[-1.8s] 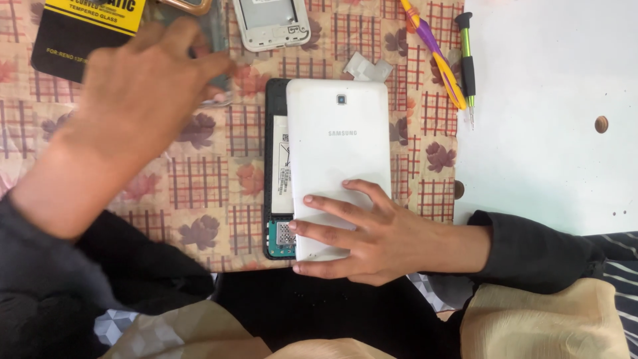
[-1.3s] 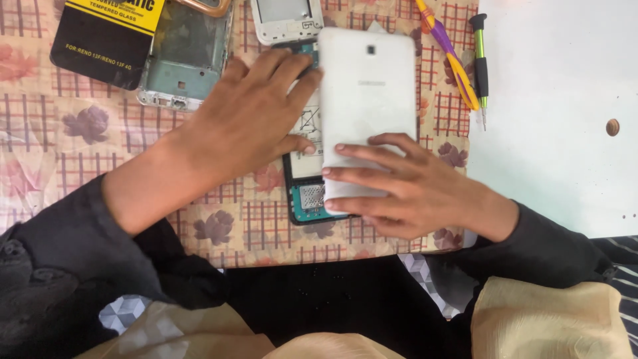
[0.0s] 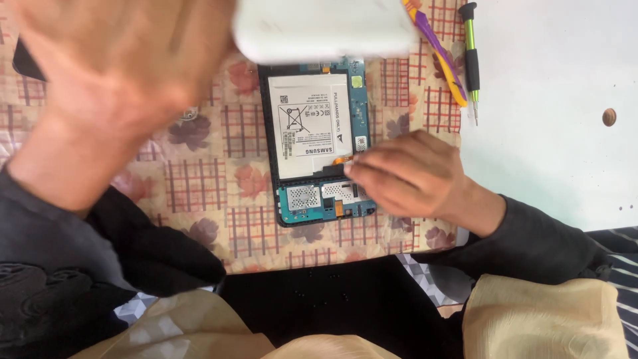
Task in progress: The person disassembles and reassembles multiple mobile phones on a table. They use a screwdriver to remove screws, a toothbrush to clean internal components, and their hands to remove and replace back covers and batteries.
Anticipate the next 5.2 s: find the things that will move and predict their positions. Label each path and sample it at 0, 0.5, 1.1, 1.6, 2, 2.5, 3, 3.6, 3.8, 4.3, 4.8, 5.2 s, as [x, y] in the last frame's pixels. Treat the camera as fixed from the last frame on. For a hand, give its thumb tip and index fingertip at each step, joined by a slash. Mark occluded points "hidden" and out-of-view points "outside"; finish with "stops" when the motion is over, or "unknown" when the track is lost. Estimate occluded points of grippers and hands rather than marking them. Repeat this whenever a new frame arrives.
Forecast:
white Samsung back cover: [324, 25] outside outside stops
blue circuit board: [361, 135] [361, 135] [361, 135] [361, 135] [364, 135] [367, 135] [368, 134] [368, 134] [369, 135] [370, 133] [383, 128] [443, 118]
left hand: [168, 6]/[170, 19] [121, 3]/[127, 7] [318, 127]/[310, 55] [314, 124]/[305, 46] [317, 127]/[307, 37] [322, 129]/[299, 23] [318, 128]/[293, 14] [322, 131]/[295, 19] [323, 131]/[295, 23] [322, 128]/[300, 27] [319, 129]/[299, 30] [317, 130]/[300, 33]
right hand: [352, 170]/[353, 167] [354, 125]/[352, 107] [331, 125]/[339, 71] [335, 87]/[344, 38] [345, 66]/[350, 39] [347, 66]/[355, 42] [346, 63]/[343, 37] [347, 58]/[350, 38] [347, 57]/[351, 39] [349, 46]/[347, 36] [378, 29]/[368, 17] [451, 5]/[447, 9]

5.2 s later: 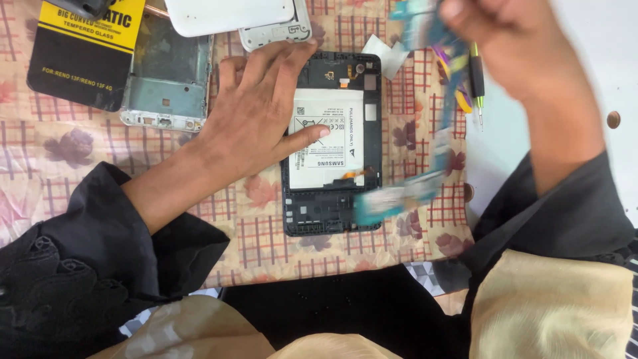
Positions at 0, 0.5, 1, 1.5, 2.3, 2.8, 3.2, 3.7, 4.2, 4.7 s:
white Samsung back cover: [230, 13] [230, 13] [230, 13] [230, 13] [230, 13] [230, 13] [230, 13] [230, 13] [245, 35] [238, 30]
blue circuit board: [446, 125] [552, 100] [495, 180] stops
yellow and purple toothbrush: [444, 66] [444, 66] [444, 66] [435, 34] [375, 91] [409, 67] [413, 97] [413, 101] [408, 105] [396, 99]
left hand: [323, 138]/[306, 46] [322, 136]/[305, 47] [317, 134]/[301, 47] [314, 129]/[292, 41] [321, 150]/[271, 12] [319, 143]/[266, 11] [316, 148]/[261, 12] [248, 80]/[244, 75] [215, 55]/[216, 48] [251, 77]/[249, 70]
right hand: [450, 16]/[447, 21] [540, 13]/[535, 16] [505, 29]/[501, 22] [438, 49]/[439, 38] [412, 100]/[379, 86] [431, 91]/[400, 82] [442, 103]/[415, 89] [444, 105]/[419, 86] [441, 108]/[417, 88] [427, 95]/[407, 70]

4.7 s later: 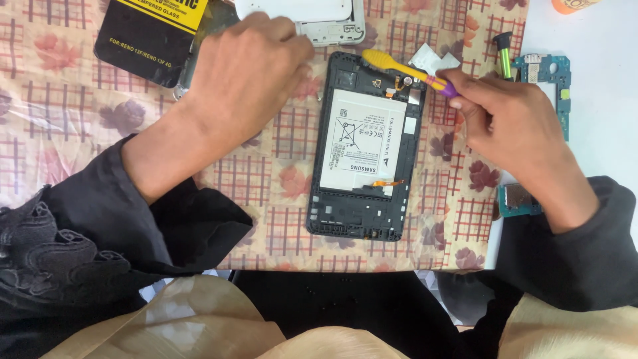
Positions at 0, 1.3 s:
yellow and purple toothbrush: [447, 88] [462, 59]
left hand: [293, 61]/[292, 53] [299, 64]/[307, 24]
right hand: [464, 98]/[448, 71] [487, 78]/[473, 42]

